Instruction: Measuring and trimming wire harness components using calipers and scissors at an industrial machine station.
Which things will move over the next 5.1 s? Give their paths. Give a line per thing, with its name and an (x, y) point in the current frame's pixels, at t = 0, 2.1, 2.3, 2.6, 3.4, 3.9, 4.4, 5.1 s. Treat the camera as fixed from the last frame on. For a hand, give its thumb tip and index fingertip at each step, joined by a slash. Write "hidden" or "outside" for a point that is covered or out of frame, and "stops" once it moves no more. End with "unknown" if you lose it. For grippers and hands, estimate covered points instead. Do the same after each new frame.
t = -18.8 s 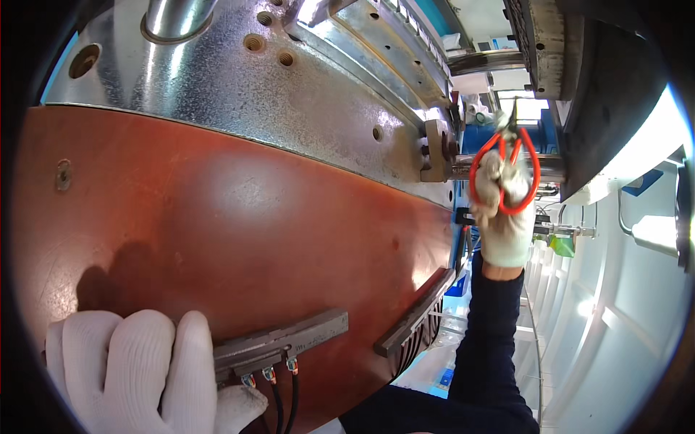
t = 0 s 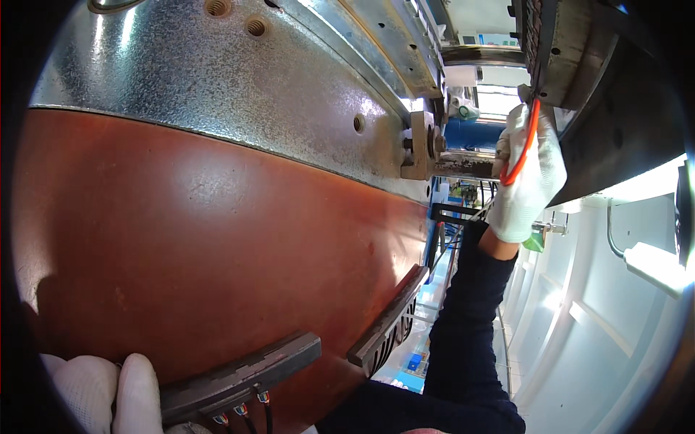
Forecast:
red-handled scissors: (526, 132) (530, 123) (529, 116) (525, 109) (528, 120) (524, 111) (522, 103) (526, 111)
right hand: (523, 110)/(512, 101) (529, 109)/(525, 88) (525, 105)/(522, 85) (524, 93)/(522, 76) (529, 106)/(526, 90) (524, 93)/(525, 79) (514, 85)/(525, 69) (525, 93)/(528, 80)

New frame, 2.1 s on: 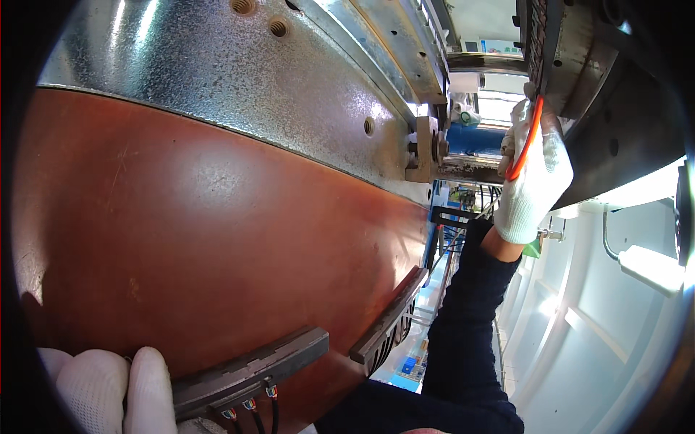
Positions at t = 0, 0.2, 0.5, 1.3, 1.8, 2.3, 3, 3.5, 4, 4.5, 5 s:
red-handled scissors: (530, 130) (529, 124) (526, 117) (528, 128) (525, 119) (523, 111) (527, 119) (530, 121) (537, 129) (535, 128) (533, 122)
left hand: (156, 387)/(139, 350) (162, 391)/(135, 351) (172, 389)/(137, 347) (160, 388)/(136, 352) (159, 387)/(134, 348) (157, 380)/(146, 345) (144, 378)/(134, 347) (142, 370)/(136, 342) (138, 379)/(139, 356) (136, 373)/(135, 347) (144, 376)/(144, 349)
right hand: (529, 117)/(527, 96) (526, 113)/(524, 93) (525, 101)/(524, 85) (530, 114)/(527, 98) (526, 101)/(526, 88) (516, 93)/(527, 78) (527, 102)/(529, 88) (530, 106)/(526, 94) (533, 110)/(526, 94) stops

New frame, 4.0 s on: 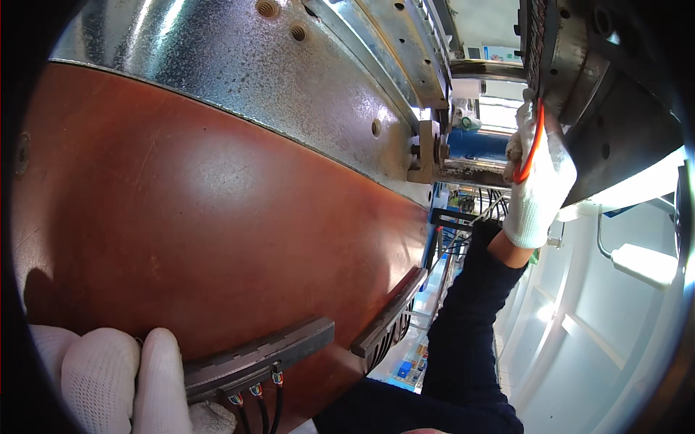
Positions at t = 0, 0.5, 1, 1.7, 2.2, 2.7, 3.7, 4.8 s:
red-handled scissors: (534, 133) (533, 133) (531, 127) (529, 131) (530, 127) (533, 128) (531, 132) (525, 97)
left hand: (143, 362)/(147, 337) (141, 355)/(143, 328) (150, 359)/(152, 331) (156, 365)/(145, 329) (161, 365)/(147, 326) (143, 362)/(139, 330) (145, 358)/(140, 324) (129, 322)/(142, 337)
right hand: (531, 115)/(524, 101) (530, 117)/(523, 101) (529, 119)/(521, 103) (526, 119)/(523, 105) (525, 109)/(523, 101) (522, 115)/(522, 103) (523, 115)/(517, 105) (521, 82)/(521, 69)

